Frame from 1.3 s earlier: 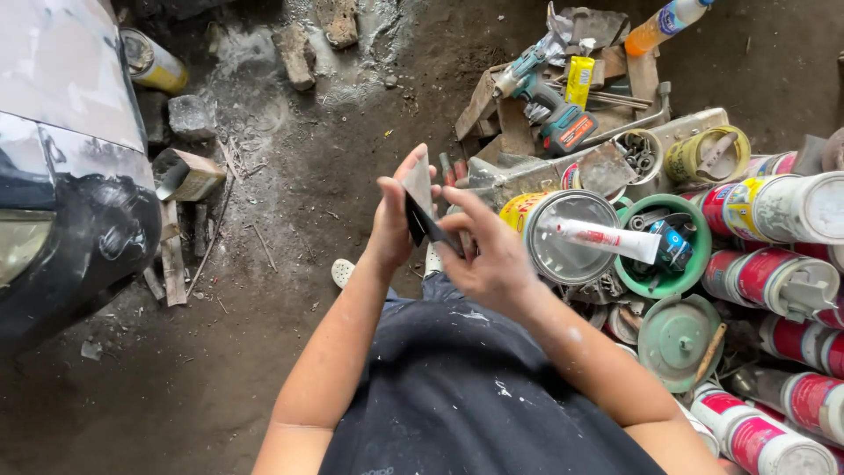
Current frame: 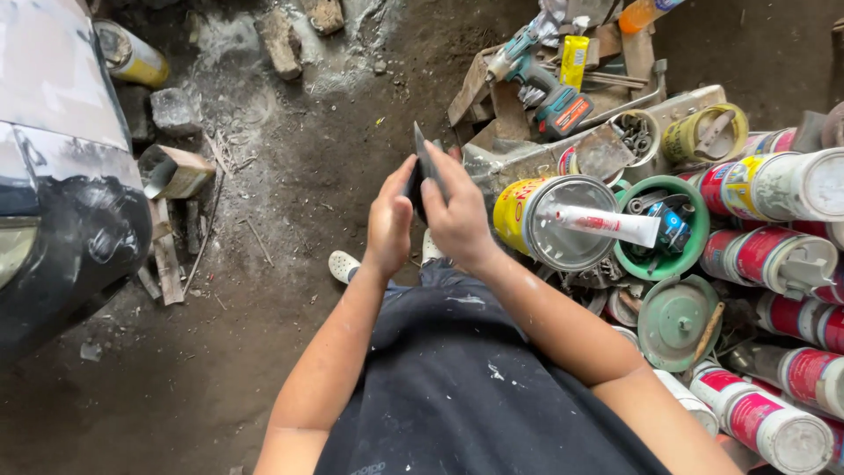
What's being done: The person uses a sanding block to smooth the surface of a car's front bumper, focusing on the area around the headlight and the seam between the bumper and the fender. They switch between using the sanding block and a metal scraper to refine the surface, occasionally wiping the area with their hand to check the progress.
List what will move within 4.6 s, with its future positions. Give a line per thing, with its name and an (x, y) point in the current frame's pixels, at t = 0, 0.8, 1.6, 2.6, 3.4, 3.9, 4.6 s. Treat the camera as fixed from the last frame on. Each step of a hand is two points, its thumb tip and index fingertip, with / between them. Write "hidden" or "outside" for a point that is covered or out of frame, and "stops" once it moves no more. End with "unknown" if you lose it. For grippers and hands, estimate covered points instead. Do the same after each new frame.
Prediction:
metal scraper blade: (414, 187) (409, 220) (440, 243) (392, 195) (403, 304) (437, 275) (447, 248)
dark metal scraper blade: (429, 161) (422, 201) (454, 220) (414, 164) (495, 164) (516, 174) (611, 281)
left hand: (398, 205)/(408, 159) (394, 204)/(404, 196) (430, 216)/(428, 213) (386, 168)/(350, 120) (419, 296)/(417, 277) (418, 272)/(419, 258) (477, 198)/(477, 196)
right hand: (431, 183)/(426, 146) (423, 224)/(420, 207) (459, 230)/(452, 229) (414, 185)/(402, 180) (497, 188)/(498, 173) (533, 188)/(528, 174) (646, 236)/(637, 233)

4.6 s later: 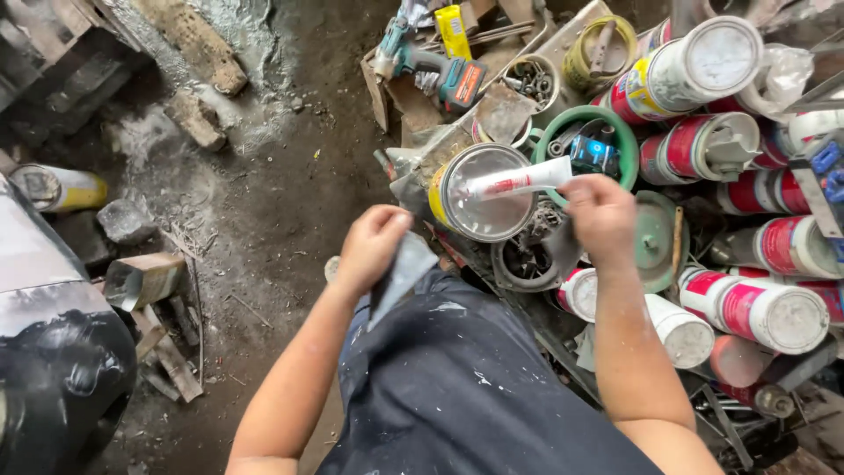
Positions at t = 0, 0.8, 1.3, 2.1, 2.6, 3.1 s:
metal scraper blade: (400, 277) (482, 284) (483, 304) (518, 277) (427, 285) (394, 298)
dark metal scraper blade: (564, 240) (544, 239) (564, 246) (607, 237) (599, 169) (599, 183)
white and red hardener tube: (521, 179) (519, 177) (552, 171) (601, 179) hidden hidden
round metal can lid: (488, 193) (488, 206) (512, 211) (593, 187) (589, 184) (586, 188)
left hand: (405, 221)/(407, 217) (481, 240)/(468, 239) (488, 257)/(475, 236) (540, 225)/(549, 235) (437, 226)/(453, 231) (396, 243)/(412, 245)
right hand: (576, 185)/(569, 184) (519, 206)/(539, 173) (545, 206)/(553, 185) (600, 202)/(623, 178) (586, 121)/(610, 132) (585, 136)/(623, 127)

